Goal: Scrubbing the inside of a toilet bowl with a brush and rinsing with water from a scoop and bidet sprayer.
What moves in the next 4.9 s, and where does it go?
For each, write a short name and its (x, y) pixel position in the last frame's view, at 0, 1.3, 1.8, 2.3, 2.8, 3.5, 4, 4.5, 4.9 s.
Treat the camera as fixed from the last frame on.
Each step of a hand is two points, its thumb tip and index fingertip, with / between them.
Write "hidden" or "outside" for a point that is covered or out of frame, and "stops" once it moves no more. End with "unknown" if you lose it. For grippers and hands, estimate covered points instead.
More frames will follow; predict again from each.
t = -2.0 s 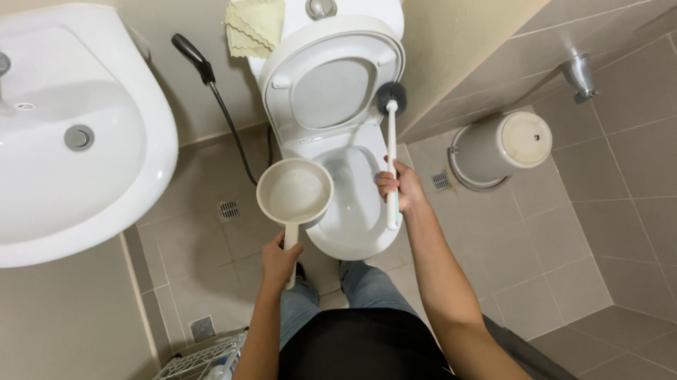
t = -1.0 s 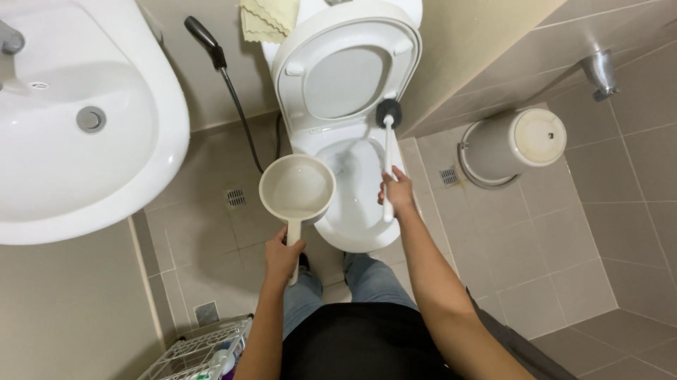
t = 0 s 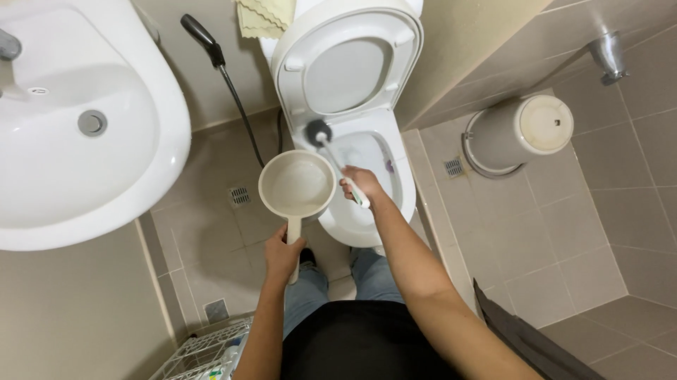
white toilet brush with dark bristles: (335, 161) (372, 165) (356, 140) (376, 135) (356, 145) (337, 171) (359, 189) (335, 181) (335, 170)
right hand: (346, 168)/(344, 166) (372, 195)/(382, 180) (353, 182)/(364, 160) (374, 167)/(382, 150) (365, 179)/(371, 162) (352, 221)/(355, 195) (368, 225)/(372, 204) (346, 223)/(349, 198) (350, 214)/(351, 190)

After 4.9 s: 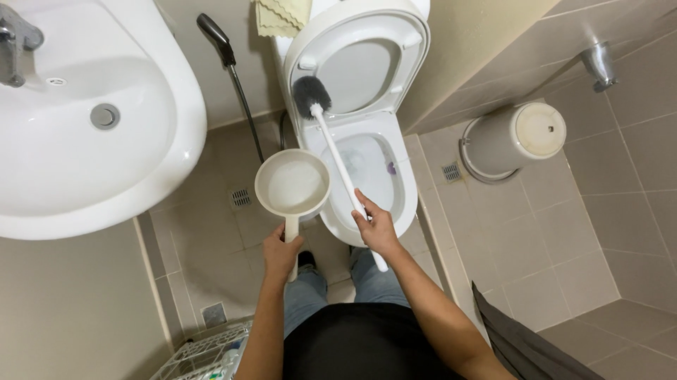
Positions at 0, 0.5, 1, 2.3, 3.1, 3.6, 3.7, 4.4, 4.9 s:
white toilet brush with dark bristles: (343, 169) (339, 163) (357, 155) (346, 155) (341, 164) (343, 156) (345, 149) (358, 150) (365, 143)
right hand: (356, 212)/(357, 188) (355, 211)/(358, 188) (369, 209)/(374, 185) (365, 212)/(367, 187) (360, 216)/(360, 193) (361, 212)/(362, 189) (361, 210)/(363, 186) (388, 199)/(382, 179) (393, 196)/(389, 175)

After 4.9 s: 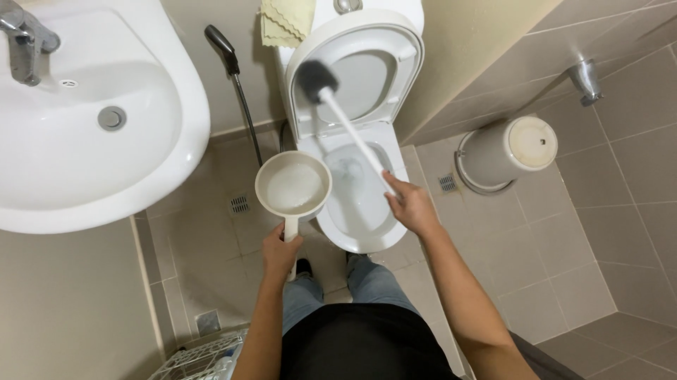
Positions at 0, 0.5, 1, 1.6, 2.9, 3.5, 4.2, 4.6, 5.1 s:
cream plastic water scoop: (293, 190) (294, 189) (297, 185) (306, 185) (313, 187) (313, 186) (316, 189) (315, 188) (324, 180)
white toilet brush with dark bristles: (363, 146) (403, 131) (411, 130) (379, 133) (415, 133) (416, 151) (406, 154) (420, 147) (412, 151)
left hand: (301, 236)/(286, 223) (301, 236)/(287, 223) (303, 234)/(288, 220) (310, 233)/(296, 217) (317, 234)/(303, 218) (317, 233)/(302, 219) (321, 236)/(305, 221) (320, 234)/(303, 221) (327, 226)/(310, 212)
right hand: (390, 197)/(386, 177) (410, 184)/(416, 162) (419, 183)/(426, 159) (386, 195)/(393, 171) (410, 184)/(421, 165) (422, 184)/(416, 200) (406, 173)/(410, 165) (420, 174)/(425, 161) (410, 174)/(416, 165)

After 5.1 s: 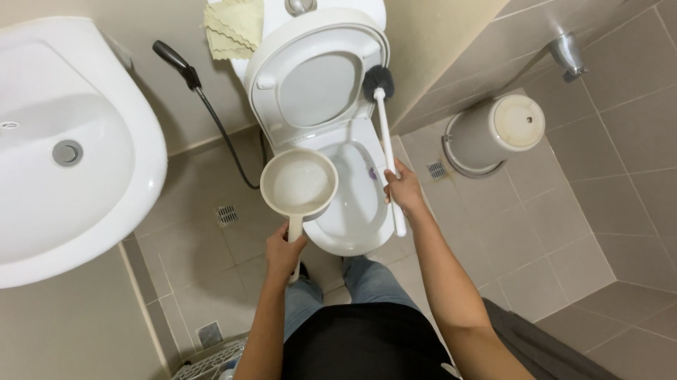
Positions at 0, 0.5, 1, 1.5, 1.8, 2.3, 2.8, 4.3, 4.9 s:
cream plastic water scoop: (299, 188) (302, 192) (296, 191) (302, 191) (303, 190) (296, 195) (303, 192) (321, 135) (319, 180)
white toilet brush with dark bristles: (388, 148) (390, 140) (387, 155) (392, 144) (391, 149) (393, 140) (389, 158) (384, 199) (391, 142)
left hand: (306, 235)/(290, 222) (309, 240)/(294, 226) (306, 237)/(290, 224) (311, 236)/(294, 224) (312, 233)/(294, 223) (306, 242)/(289, 228) (314, 234)/(294, 222) (323, 177)/(311, 167) (318, 228)/(306, 211)
right hand: (388, 172)/(394, 162) (392, 168)/(394, 155) (391, 171)/(393, 164) (394, 171)/(398, 156) (391, 177)/(398, 162) (393, 167)/(402, 149) (390, 177)/(396, 164) (390, 221)/(393, 209) (396, 179)/(401, 164)

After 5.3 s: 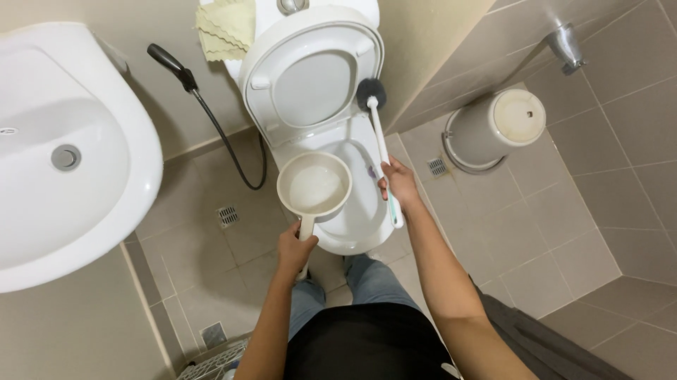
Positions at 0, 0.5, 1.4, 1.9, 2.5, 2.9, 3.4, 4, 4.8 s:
cream plastic water scoop: (314, 189) (311, 187) (300, 190) (298, 197) (299, 199) (298, 200) (289, 204) (280, 206) (271, 216)
white toilet brush with dark bristles: (382, 149) (381, 158) (382, 157) (393, 147) (377, 153) (376, 151) (369, 151) (352, 169) (329, 167)
left hand: (317, 235)/(303, 220) (317, 235)/(301, 219) (306, 238)/(290, 225) (304, 244)/(289, 231) (305, 246)/(291, 232) (304, 248)/(290, 232) (296, 251)/(282, 237) (289, 252)/(275, 239) (283, 260)/(268, 248)
right hand: (384, 164)/(385, 155) (379, 176)/(387, 165) (382, 172)/(387, 162) (398, 165)/(401, 153) (385, 161)/(379, 165) (383, 162)/(378, 159) (373, 157)/(370, 156) (359, 170)/(367, 181) (338, 164)/(343, 170)

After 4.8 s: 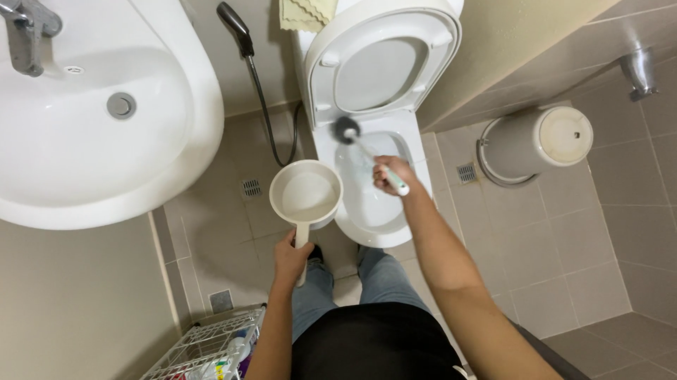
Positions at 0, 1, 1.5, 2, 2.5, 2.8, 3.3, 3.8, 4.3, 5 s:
cream plastic water scoop: (306, 197) (307, 199) (308, 203) (306, 208) (305, 208) (303, 210) (299, 213) (308, 205) (311, 206) (320, 204)
white toilet brush with dark bristles: (370, 157) (426, 151) (414, 166) (377, 173) (378, 169) (342, 196) (381, 165) (378, 177) (406, 161) (387, 170)
left hand: (313, 243)/(297, 229) (314, 245)/(298, 232) (314, 249)/(298, 235) (315, 253)/(298, 239) (314, 255)/(298, 241) (312, 255)/(296, 242) (310, 257)/(294, 245) (317, 252)/(300, 238) (318, 253)/(303, 238) (326, 250)/(311, 235)
right hand: (379, 155)/(385, 162) (422, 162)/(426, 157) (410, 189)/(421, 179) (378, 198)/(385, 187) (385, 199)/(389, 184) (353, 213)/(352, 197) (400, 194)/(399, 178) (386, 211)/(390, 196) (402, 198)/(410, 184) (389, 202)/(395, 188)

